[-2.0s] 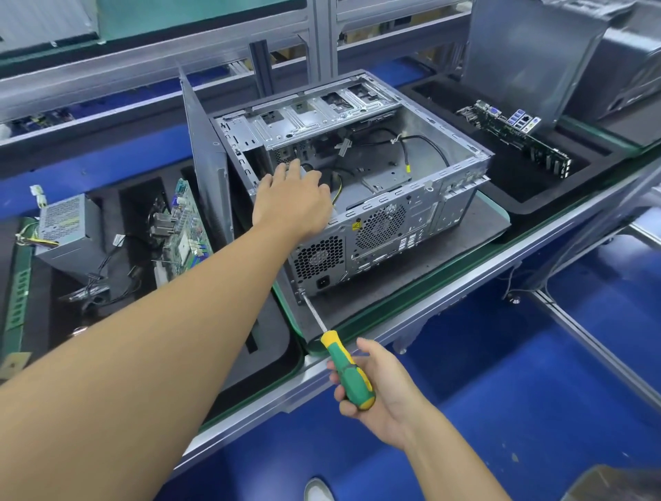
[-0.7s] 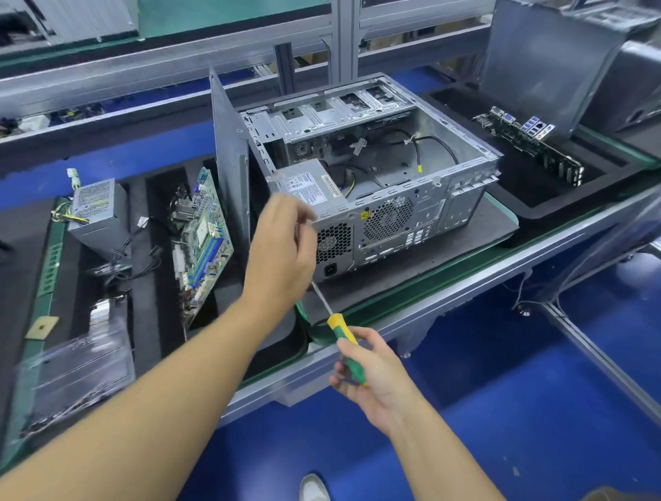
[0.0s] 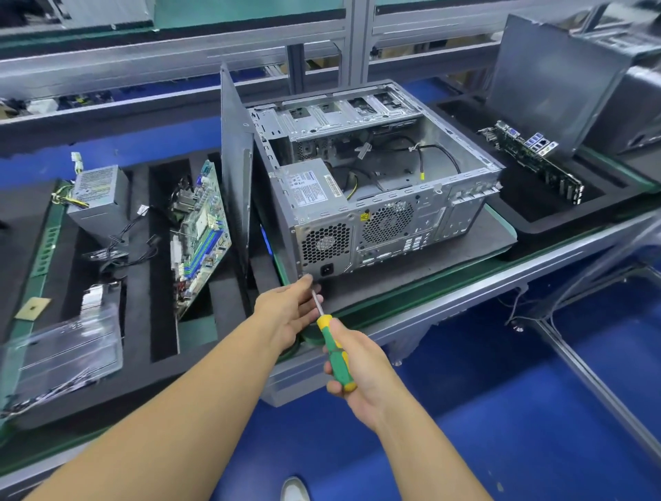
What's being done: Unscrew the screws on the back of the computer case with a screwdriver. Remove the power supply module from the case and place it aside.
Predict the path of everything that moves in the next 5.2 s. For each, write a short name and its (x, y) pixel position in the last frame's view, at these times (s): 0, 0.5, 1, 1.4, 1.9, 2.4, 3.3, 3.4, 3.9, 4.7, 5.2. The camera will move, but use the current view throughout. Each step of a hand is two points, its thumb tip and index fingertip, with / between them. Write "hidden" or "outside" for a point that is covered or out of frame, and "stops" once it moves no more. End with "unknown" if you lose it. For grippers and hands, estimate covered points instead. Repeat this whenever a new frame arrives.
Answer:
green and yellow screwdriver: (333, 343) (336, 335) (333, 335) (336, 324) (330, 336) (330, 339) (482, 313) (526, 295) (625, 192) (551, 107) (396, 123)
grey power supply unit: (313, 201) (313, 201) (313, 201) (313, 201) (313, 201) (313, 201) (313, 201) (313, 201) (313, 201) (313, 201) (316, 171)
left hand: (313, 276)/(312, 285) (312, 280)/(313, 283) (307, 284)/(316, 285) (311, 279)/(316, 283) (313, 284)/(317, 287) (313, 291)/(316, 289) (390, 285)/(400, 292) (437, 273)/(445, 286) (535, 203)/(539, 200) (470, 112)/(484, 111) (326, 217)/(305, 163)
right hand: (327, 323)/(322, 338) (323, 341)/(328, 332) (338, 333)/(322, 336) (330, 333)/(333, 321) (326, 339)/(325, 345) (339, 345)/(314, 362) (477, 323)/(462, 325) (524, 309)/(502, 300) (608, 188)/(599, 201) (548, 106)/(525, 107) (394, 150)/(394, 145)

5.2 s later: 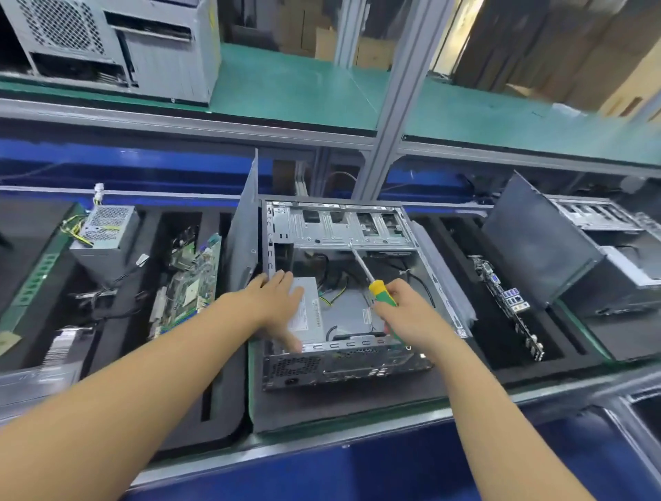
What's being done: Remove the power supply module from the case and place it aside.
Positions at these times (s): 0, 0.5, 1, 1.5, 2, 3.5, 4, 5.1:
green and yellow screwdriver: (381, 294) (386, 322) (390, 302) stops
grey power supply unit: (303, 313) (300, 314) (298, 308) (294, 298) (296, 300) (293, 288) (311, 289) (468, 136)
left hand: (301, 348)/(299, 281) (297, 338)/(301, 279) (303, 380)/(298, 292) (269, 347)/(295, 292) (290, 346)/(283, 282) (289, 295)/(269, 264) (313, 292)/(302, 310) (415, 116)/(435, 137)
right hand: (377, 303)/(378, 298) (359, 306)/(365, 298) (295, 320)/(301, 271) (294, 310)/(300, 264) (300, 338)/(279, 264) (311, 318)/(277, 252) (326, 329)/(302, 254) (550, 71)/(492, 53)

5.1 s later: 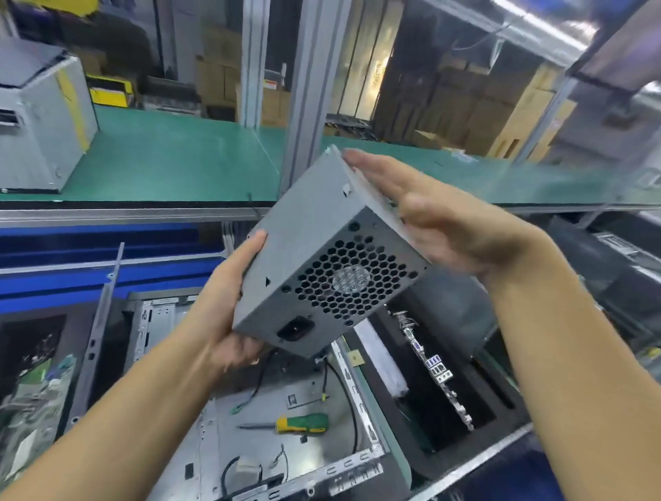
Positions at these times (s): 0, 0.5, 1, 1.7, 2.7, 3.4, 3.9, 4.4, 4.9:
grey power supply unit: (328, 256) (438, 309) (437, 268) (397, 297) (372, 346) (363, 330) (353, 328) (363, 338) (358, 335)
left hand: (266, 233)/(297, 252) (390, 295)/(393, 295) (401, 277)/(379, 277) (336, 297)/(329, 302) (256, 442)/(244, 460) (225, 412)/(227, 436) (219, 426)/(236, 434) (208, 438)/(231, 440) (243, 390)/(243, 404)
right hand: (372, 224)/(337, 167) (446, 264)/(420, 234) (449, 231)/(418, 194) (399, 261)/(365, 230) (362, 318)/(338, 280) (364, 302)/(337, 266) (353, 302)/(327, 263) (367, 313)/(333, 269) (370, 320)/(329, 268)

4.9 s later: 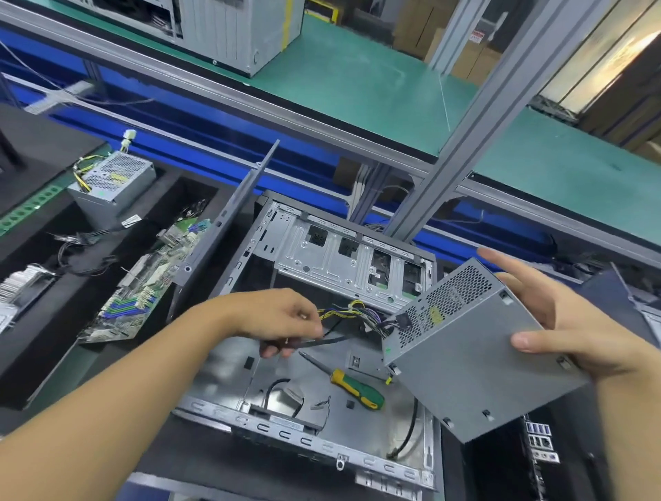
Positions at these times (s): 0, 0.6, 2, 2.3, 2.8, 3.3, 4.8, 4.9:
grey power supply unit: (478, 349) (457, 338) (603, 318) (603, 328) (600, 340) (542, 347) (551, 367) (549, 368)
green motherboard: (539, 444) (539, 444) (539, 444) (539, 444) (539, 444) (539, 444) (597, 464) (609, 463)
left hand: (323, 329)/(316, 340) (355, 322)/(348, 334) (435, 277)/(435, 288) (600, 315)/(510, 265) (594, 411)/(593, 286) (545, 382)/(548, 282) (552, 394)/(532, 294) (550, 392)/(533, 294)
right hand: (507, 341)/(478, 253) (494, 333)/(464, 246) (632, 315)/outside (640, 320)/outside (592, 309)/(637, 280) (607, 351)/(558, 353) (618, 444)/(629, 442) (628, 440)/(637, 438)

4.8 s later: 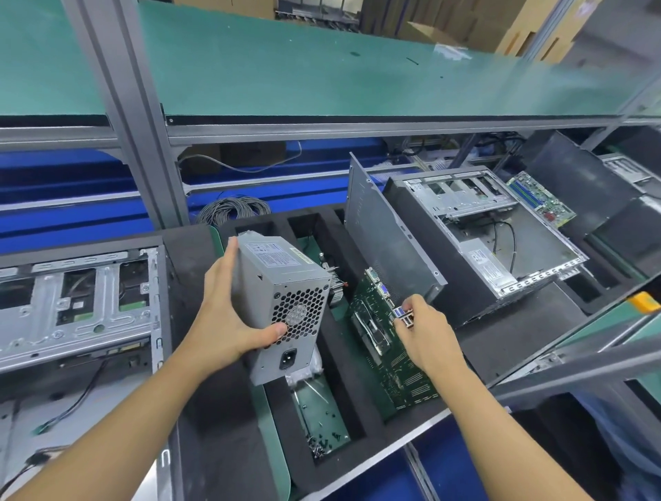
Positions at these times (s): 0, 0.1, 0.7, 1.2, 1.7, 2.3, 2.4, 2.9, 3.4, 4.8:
grey power supply unit: (279, 305) (279, 307) (305, 305) (324, 303) (340, 312) (347, 329) (350, 323) (360, 319) (350, 291) (270, 264)
green motherboard: (386, 346) (392, 341) (391, 346) (416, 343) stops
long white plastic-wrapped part: (305, 370) (305, 370) (305, 370) (305, 370) (305, 370) (276, 295) (276, 296) (278, 286) (235, 262) (224, 301)
left hand: (286, 333)/(233, 237) (285, 332)/(234, 237) (312, 337)/(267, 239) (336, 357)/(310, 255) (291, 263)/(283, 247) (288, 354)/(307, 315) (289, 341)/(305, 310) (284, 324)/(298, 315) (239, 321)/(262, 313) (249, 314)/(188, 276)
right hand: (396, 318)/(404, 310) (399, 311)/(407, 303) (414, 316)/(415, 309) (305, 307)/(349, 247) (338, 304)/(357, 252) (345, 326)/(361, 270) (348, 321)/(364, 264) (357, 320)/(375, 258) (350, 288)/(376, 232) (255, 283)/(274, 246)

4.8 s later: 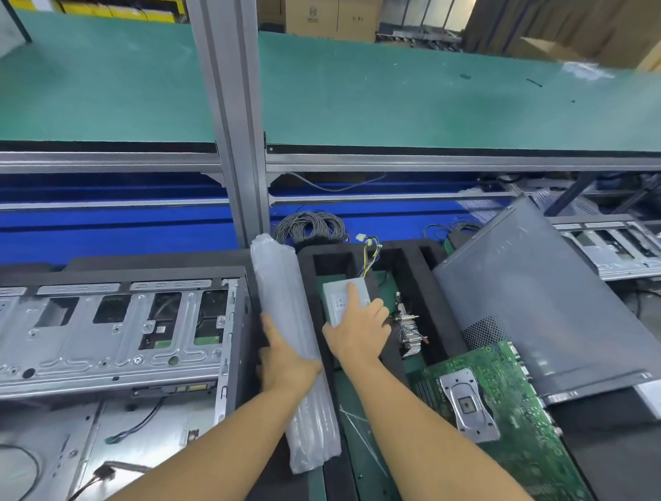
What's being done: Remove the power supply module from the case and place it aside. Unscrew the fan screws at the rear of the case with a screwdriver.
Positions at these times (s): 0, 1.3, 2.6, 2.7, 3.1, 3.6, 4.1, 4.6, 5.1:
grey power supply unit: (345, 305) (355, 325) stops
long white plastic-wrapped part: (294, 346) (440, 328) (446, 346) stops
left hand: (318, 364)/(263, 310) (424, 375)/(415, 357) outside outside outside outside outside outside outside
right hand: (326, 324)/(352, 286) (435, 342)/(485, 318) outside/(135, 482) outside/(171, 487) (172, 489)/(184, 448) outside outside outside outside

